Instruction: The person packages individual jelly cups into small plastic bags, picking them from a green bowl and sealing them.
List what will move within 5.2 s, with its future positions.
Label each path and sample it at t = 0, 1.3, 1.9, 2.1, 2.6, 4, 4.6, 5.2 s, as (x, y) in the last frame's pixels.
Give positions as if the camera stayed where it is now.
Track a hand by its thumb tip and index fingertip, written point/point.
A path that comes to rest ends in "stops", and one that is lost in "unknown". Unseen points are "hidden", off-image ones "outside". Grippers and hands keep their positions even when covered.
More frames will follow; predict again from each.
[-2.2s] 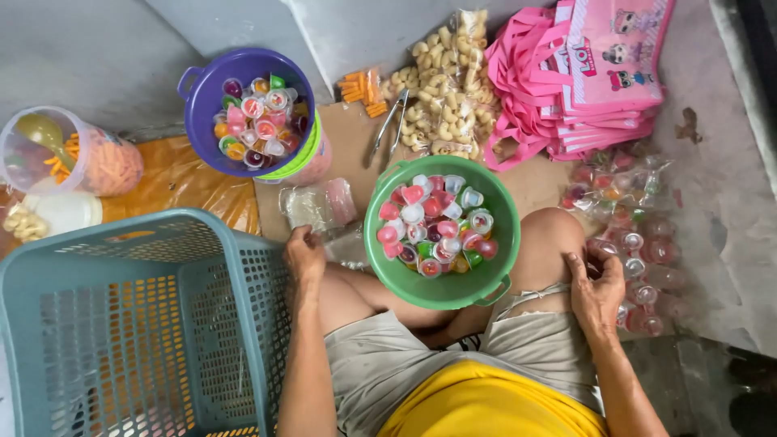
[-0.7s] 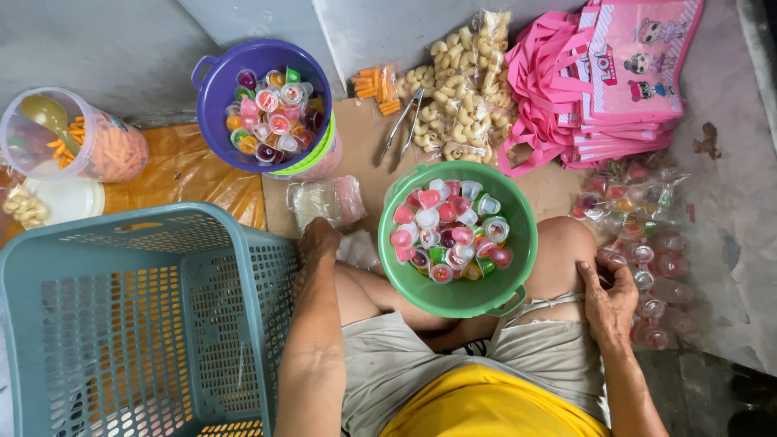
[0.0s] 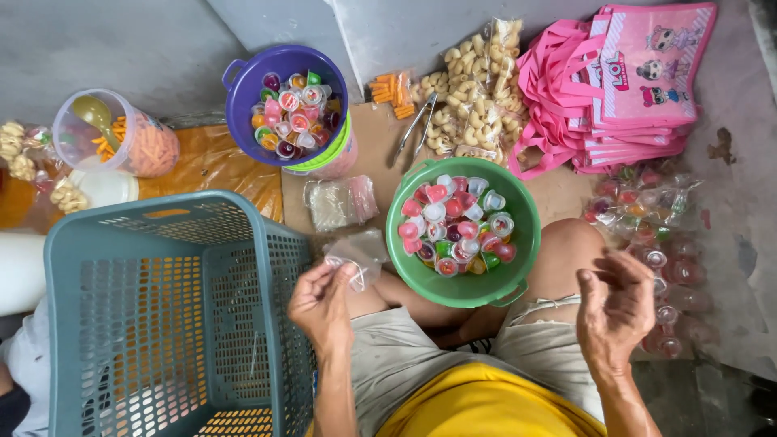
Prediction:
small clear plastic bag: (356, 259) (427, 285) (390, 278) (388, 276) (402, 280) (393, 268) (389, 278) (383, 276)
pink jelly cup: hidden hidden hidden hidden (435, 274) (399, 258) (406, 268) (386, 265)
white jelly cup: hidden hidden hidden hidden hidden hidden (424, 279) (399, 281)
left hand: (349, 272)/(331, 264) (425, 333)/(432, 297) (406, 282)/(398, 268) (401, 275)/(398, 274) (426, 286)/(416, 266) (393, 274)/(385, 251) (412, 288)/(395, 258) (390, 285)/(379, 260)
right hand: (581, 273)/(609, 257) (463, 287)/(462, 287) (463, 242)/(464, 225) (466, 242)/(463, 224) (445, 292)/(436, 270) (447, 244)/(442, 225) (437, 290)/(418, 275) (438, 228)/(428, 219)

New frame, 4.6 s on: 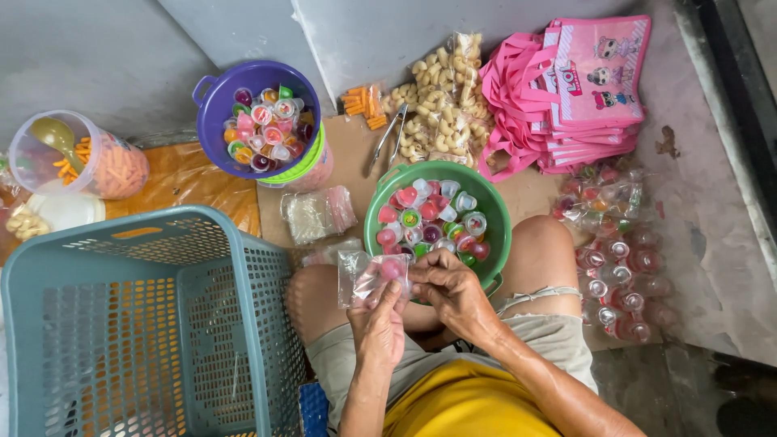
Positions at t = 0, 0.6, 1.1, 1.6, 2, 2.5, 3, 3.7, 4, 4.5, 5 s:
small clear plastic bag: (373, 279) (366, 278) (374, 274) (380, 279) (385, 281) (387, 281) (388, 279) (395, 281) (400, 281) (406, 280) (410, 279)
pink jelly cup: (388, 269) (369, 267) (376, 262) (383, 265) (389, 265) (388, 266) (383, 267) (396, 273) (398, 272) (404, 272) (404, 280)
white jelly cup: (407, 278) (382, 281) (389, 280) (389, 284) (388, 286) (388, 290) (385, 290) hidden hidden hidden (409, 302)
green jelly cup: (413, 235) (415, 250) (417, 262) (407, 270) (414, 269) (410, 268) (405, 271) (416, 280) (420, 282) (424, 286) (426, 287)
left hand: (395, 288)/(377, 260) (374, 286)/(362, 262) (383, 283)/(369, 256) (402, 284)/(382, 259) (406, 282)/(382, 257) (408, 287)/(381, 258) (406, 288)/(381, 259) (411, 286)/(393, 259) (424, 286)/(398, 254) (405, 283)/(392, 258) (398, 290)/(390, 274)
right hand: (420, 288)/(401, 274) (418, 229)/(408, 220) (430, 255)/(426, 257) (409, 295)/(411, 263) (413, 286)/(409, 262) (421, 280)/(421, 279) (414, 290)/(413, 273) (416, 289)/(414, 272) (428, 280)/(412, 273) (428, 282)/(417, 270) (433, 278)/(439, 281)

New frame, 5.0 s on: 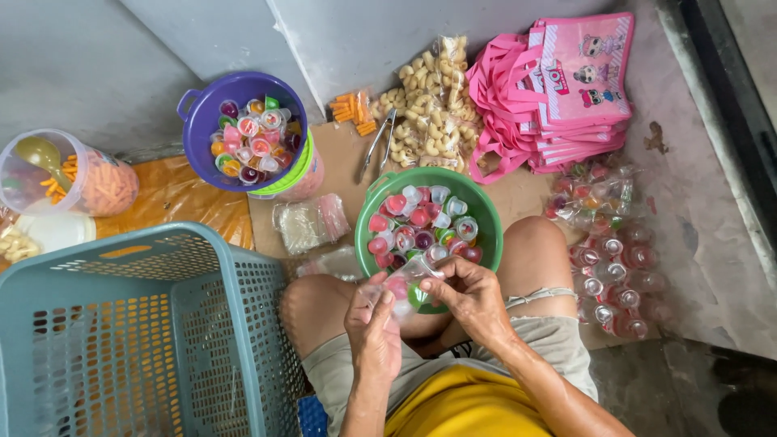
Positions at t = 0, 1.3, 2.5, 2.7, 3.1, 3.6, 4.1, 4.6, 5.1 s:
small clear plastic bag: (402, 286) (416, 289) stops
pink jelly cup: (396, 288) (406, 297) hidden hidden (414, 290) hidden hidden hidden (414, 300)
green jelly cup: (418, 294) (425, 296) (431, 295) (429, 296) (431, 290) (434, 295) (428, 294) (421, 293) (432, 298)
left hand: (390, 298)/(382, 281) (406, 283)/(411, 281) (428, 285)/(405, 253) (425, 281)/(413, 262) (412, 280)/(395, 252) (428, 288)/(415, 257) (418, 284)/(403, 263) (402, 284)/(391, 269) (403, 285)/(391, 270)
right hand: (424, 285)/(431, 287) (448, 273)/(450, 263) (436, 276)/(452, 258) (435, 277)/(447, 257) (437, 278)/(447, 258) (436, 279)/(448, 264) (445, 276)/(460, 264) (439, 289)/(449, 260) (439, 285)/(456, 276)

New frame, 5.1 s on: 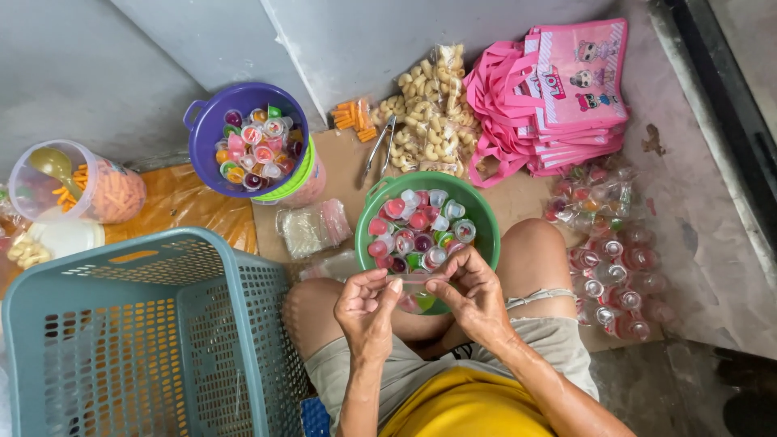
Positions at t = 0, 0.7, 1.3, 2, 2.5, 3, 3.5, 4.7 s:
small clear plastic bag: (415, 291) (419, 298) (429, 289) (446, 288) (628, 192) (597, 187) stops
pink jelly cup: (408, 302) (412, 305) (414, 297) (432, 295) hidden hidden hidden hidden
green jelly cup: (425, 300) (431, 304) (440, 297) (456, 292) (622, 183) (594, 183) stops
left hand: (397, 288)/(386, 274) (405, 292)/(394, 282) (431, 312)/(423, 293) (449, 311)/(428, 280) (318, 292)/(303, 280) (329, 268)/(330, 266) (326, 264)/(324, 260) (304, 279)/(285, 281)
right hand: (432, 287)/(448, 278) (439, 289)/(451, 269) (464, 270)/(470, 263) (455, 304)/(457, 266) (628, 220)/(646, 227) (537, 242)/(562, 234) (537, 246)/(560, 239) (520, 236)/(548, 217)

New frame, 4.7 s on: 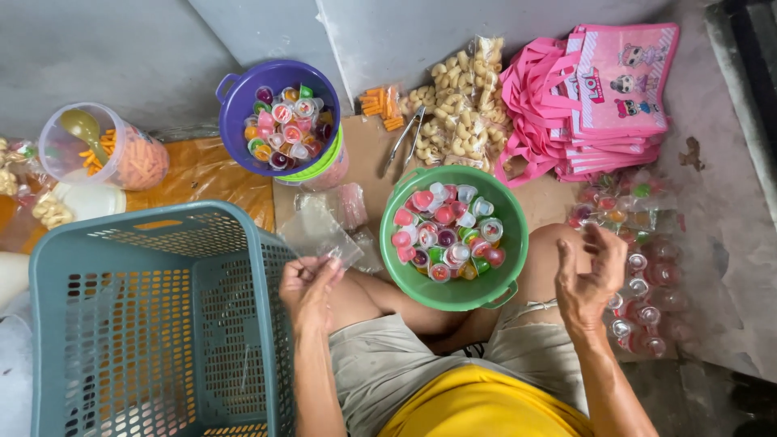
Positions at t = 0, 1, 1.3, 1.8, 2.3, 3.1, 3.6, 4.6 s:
small clear plastic bag: (319, 237) (366, 272) (376, 284) (362, 285) (354, 281) (362, 284) (360, 293) (364, 292)
pink jelly cup: hidden (403, 274) (399, 275) (375, 273) (365, 269) (376, 270) (371, 280) (374, 278)
left hand: (333, 259)/(313, 260) (391, 276)/(384, 272) (408, 295)/(391, 270) (387, 292)/(364, 267) (364, 282)/(365, 265) (380, 285)/(372, 269) (375, 295)/(371, 280) (379, 296)/(370, 273)
right hand: (560, 236)/(592, 219) (402, 290)/(402, 277) (417, 295)/(418, 283) (418, 242)/(421, 228) (404, 240)/(413, 237) (400, 299)/(402, 282) (400, 308)/(391, 288) (414, 295)/(414, 284)

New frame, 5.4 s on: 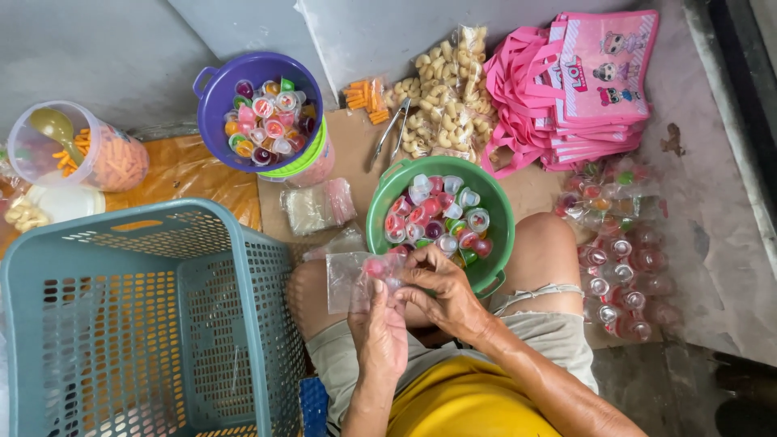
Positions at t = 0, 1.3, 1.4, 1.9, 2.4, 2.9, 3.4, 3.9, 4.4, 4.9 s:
small clear plastic bag: (365, 280) (361, 274) (362, 274) (381, 275) (391, 274) (392, 278) (396, 276) (389, 276) (390, 274) (440, 287)
pink jelly cup: (376, 267) (357, 263) (359, 262) (381, 263) (389, 263) (388, 266) (389, 263) (377, 267) (374, 272) (443, 309)
white jelly cup: (391, 286) (373, 281) (374, 280) (398, 282) (379, 287) (374, 288) (373, 288) (377, 293) (385, 297) hidden
dark purple jelly cup: (435, 229) (432, 239) (432, 239) (421, 271) (413, 266) (417, 267) (417, 267) (400, 262) (397, 261) (436, 290)
left hand: (381, 287)/(378, 269) (357, 279)/(363, 263) (361, 277)/(365, 260) (391, 276)/(393, 257) (396, 277)/(400, 270) (401, 280)/(395, 261) (404, 281)/(390, 258) (400, 283)/(394, 275) (402, 286)/(391, 269) (422, 276)/(434, 275)
right hand: (400, 296)/(394, 280) (439, 233)/(440, 219) (434, 253)/(431, 232) (418, 287)/(415, 262) (419, 282)/(429, 276) (421, 283)/(421, 263) (442, 277)/(419, 258) (421, 287)/(415, 284) (423, 288)/(422, 277) (452, 273)/(461, 248)

